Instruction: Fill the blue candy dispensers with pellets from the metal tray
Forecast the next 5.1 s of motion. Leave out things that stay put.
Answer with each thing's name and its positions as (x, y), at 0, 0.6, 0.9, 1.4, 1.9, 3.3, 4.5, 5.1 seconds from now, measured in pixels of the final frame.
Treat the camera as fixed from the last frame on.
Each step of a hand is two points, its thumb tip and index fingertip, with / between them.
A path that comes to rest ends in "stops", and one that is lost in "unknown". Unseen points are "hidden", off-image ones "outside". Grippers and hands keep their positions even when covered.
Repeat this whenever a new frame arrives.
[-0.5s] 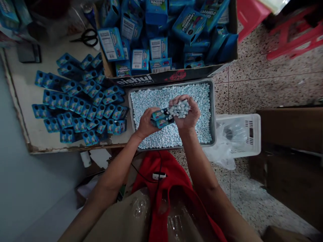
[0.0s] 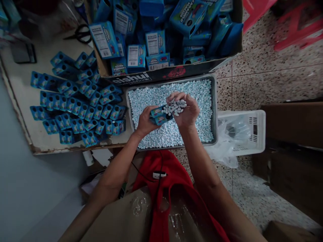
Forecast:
pair of blue candy dispensers: (160, 116) (160, 114) (154, 110) (137, 114) (147, 120) (143, 122) (155, 127) (146, 119)
left hand: (161, 122)/(157, 108) (161, 121)/(156, 107) (158, 118)/(150, 105) (147, 121)/(133, 112) (151, 126)/(146, 113) (150, 131)/(146, 115) (161, 134)/(156, 120) (158, 125)/(148, 113)
right hand: (190, 91)/(177, 102) (180, 99)/(172, 113) (181, 115)/(175, 117) (158, 124)/(159, 114) (174, 108)/(171, 111) (158, 105)/(167, 96) (178, 110)/(169, 116) (169, 119)/(168, 112)

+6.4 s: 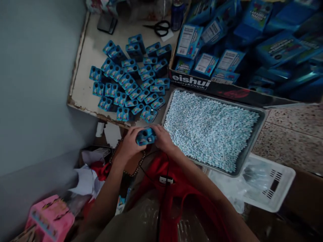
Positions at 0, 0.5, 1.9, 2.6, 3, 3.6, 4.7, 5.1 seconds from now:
pair of blue candy dispensers: (146, 136) (136, 119) hidden (136, 117) stops
blue candy dispenser: hidden hidden (196, 41) (198, 89) (203, 109) (172, 112) (144, 129) (158, 127)
blue candy dispenser: hidden hidden hidden (227, 103) (213, 106) (174, 110) (145, 133) (158, 133)
left hand: (144, 142)/(144, 129) (140, 124)/(134, 117) (203, 56)/(198, 22) (196, 94)/(199, 78) (208, 100)/(203, 102) (179, 109)/(171, 106) (147, 131)/(143, 123) (162, 132)/(156, 121)
right hand: (153, 137)/(149, 128) (178, 127)/(176, 127) (221, 83)/(228, 74) (225, 111)/(230, 110) (208, 119)/(208, 110) (183, 128)/(176, 125) (165, 144)/(162, 142) (182, 132)/(179, 131)

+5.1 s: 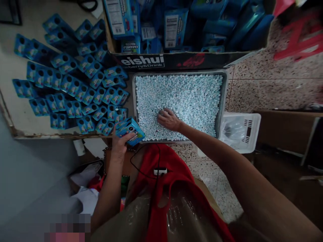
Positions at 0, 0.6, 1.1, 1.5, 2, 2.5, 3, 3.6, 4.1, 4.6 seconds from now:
blue candy dispenser: (129, 129) (156, 108) (184, 108) (166, 95) (167, 94) (174, 99) (162, 95) (147, 96) (154, 103) (159, 101)
blue candy dispenser: (132, 134) (157, 114) (182, 117) (167, 103) (169, 103) (174, 107) (162, 104) (149, 105) (156, 111) (159, 109)
left hand: (134, 132)/(126, 122) (159, 114)/(155, 100) (186, 126)/(183, 101) (173, 112)/(164, 91) (176, 110)/(169, 93) (178, 114)/(174, 95) (167, 111)/(158, 92) (156, 112)/(145, 94) (162, 117)/(154, 99) (164, 114)/(157, 98)
right hand: (160, 121)/(157, 122) (187, 110)/(189, 103) (193, 96)/(184, 98) (213, 89)/(205, 88) (224, 79)/(207, 76) (220, 83)/(204, 83) (195, 89)/(191, 91) (164, 98)/(167, 95) (189, 89)/(179, 98) (194, 94)/(183, 97)

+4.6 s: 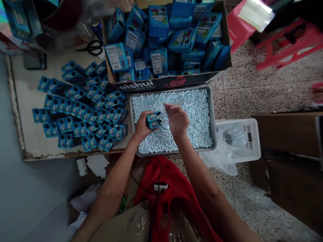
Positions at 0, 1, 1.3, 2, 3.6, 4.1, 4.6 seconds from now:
blue candy dispenser: (153, 117) (154, 120) (155, 117) (145, 118) (126, 114) outside (30, 145)
blue candy dispenser: (154, 124) (156, 126) (157, 123) (146, 126) (131, 123) (12, 156) (36, 142)
left hand: (159, 127)/(152, 114) (161, 131)/(154, 115) (161, 127)/(154, 113) (151, 134)/(143, 114) (130, 135)/(122, 113) (21, 149)/(7, 150) (39, 145)/(23, 149)
right hand: (179, 109)/(171, 112) (177, 102)/(171, 112) (183, 104)/(174, 108) (152, 114)/(153, 107) (172, 123)/(177, 121) (157, 95)/(162, 91) (132, 52)/(128, 36)

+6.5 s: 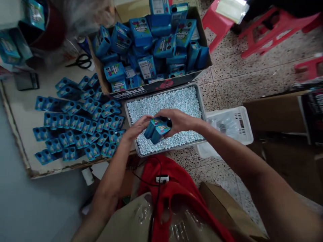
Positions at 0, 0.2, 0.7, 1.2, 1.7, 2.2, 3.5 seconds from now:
pair of blue candy dispensers: (157, 130) (159, 126) (142, 130) (143, 127) (163, 121) (155, 120) (150, 117)
left hand: (150, 123)/(152, 119) (162, 146)/(151, 118) (149, 139)/(141, 128) (148, 134)/(144, 121) (167, 127)/(164, 116) (159, 128)/(151, 115) (156, 124)/(144, 114)
right hand: (161, 138)/(152, 122) (159, 137)/(155, 121) (147, 114)/(143, 109) (160, 117)/(160, 115) (175, 107)/(172, 103) (182, 105)/(171, 108) (164, 129)/(164, 119)

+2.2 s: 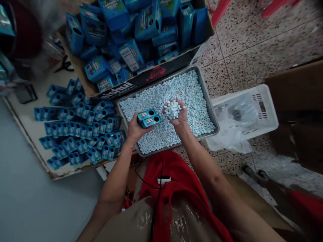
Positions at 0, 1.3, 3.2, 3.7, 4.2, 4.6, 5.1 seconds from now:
pair of blue candy dispensers: (148, 119) (143, 116) (134, 122) (138, 123) (137, 122) (138, 124) (147, 122)
left hand: (154, 128)/(144, 114) (150, 123)/(137, 113) (138, 128)/(128, 118) (145, 129)/(134, 118) (145, 130)/(134, 117) (142, 131)/(134, 119) (149, 127)/(141, 115)
right hand: (176, 98)/(165, 103) (159, 128)/(158, 116) (150, 107)/(153, 105) (143, 114)/(134, 121) (152, 126)/(157, 113) (152, 101)/(154, 105) (175, 114)/(169, 117)

